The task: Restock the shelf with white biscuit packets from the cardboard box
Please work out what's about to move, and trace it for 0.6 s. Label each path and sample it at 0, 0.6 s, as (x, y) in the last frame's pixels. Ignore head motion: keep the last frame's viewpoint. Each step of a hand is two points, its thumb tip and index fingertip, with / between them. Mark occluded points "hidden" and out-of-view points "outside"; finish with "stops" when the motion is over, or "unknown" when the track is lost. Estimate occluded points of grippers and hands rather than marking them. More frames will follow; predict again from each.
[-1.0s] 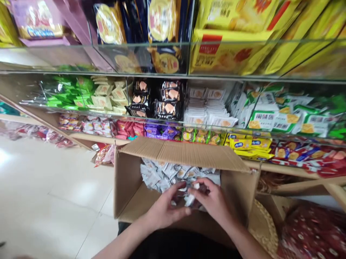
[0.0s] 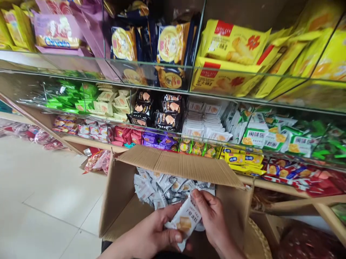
left hand: (186, 237)/(195, 214) (189, 217)/(191, 210)
right hand: (194, 192)/(197, 207) (195, 194)/(189, 195)

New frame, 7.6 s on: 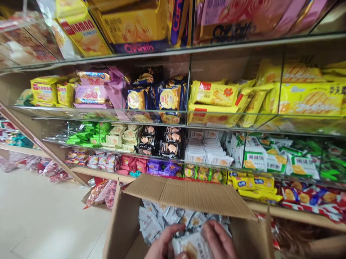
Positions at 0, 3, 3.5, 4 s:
right hand: (207, 220)/(206, 220) (195, 131)/(198, 129) (199, 134)/(200, 132) (196, 171)/(198, 169)

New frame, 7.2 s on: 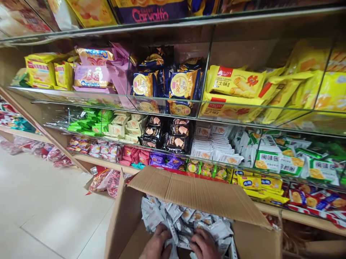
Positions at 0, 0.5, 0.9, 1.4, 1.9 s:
left hand: (168, 248)/(174, 241) (170, 245)/(175, 240) (170, 246)/(175, 236) outside/(205, 254) outside/(198, 232)
right hand: (196, 244)/(191, 245) (197, 245)/(187, 236) (205, 241)/(197, 240) unknown

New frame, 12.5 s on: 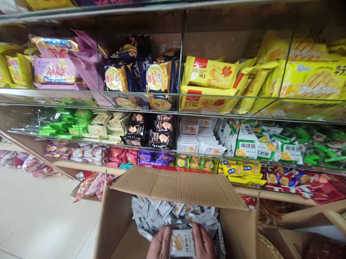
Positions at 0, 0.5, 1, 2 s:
small stack of white biscuit packets: (182, 242) (184, 243) (184, 243) (188, 232)
right hand: (194, 223)/(190, 236) (194, 224)/(190, 236) (194, 223)/(190, 235) (192, 219)/(187, 222)

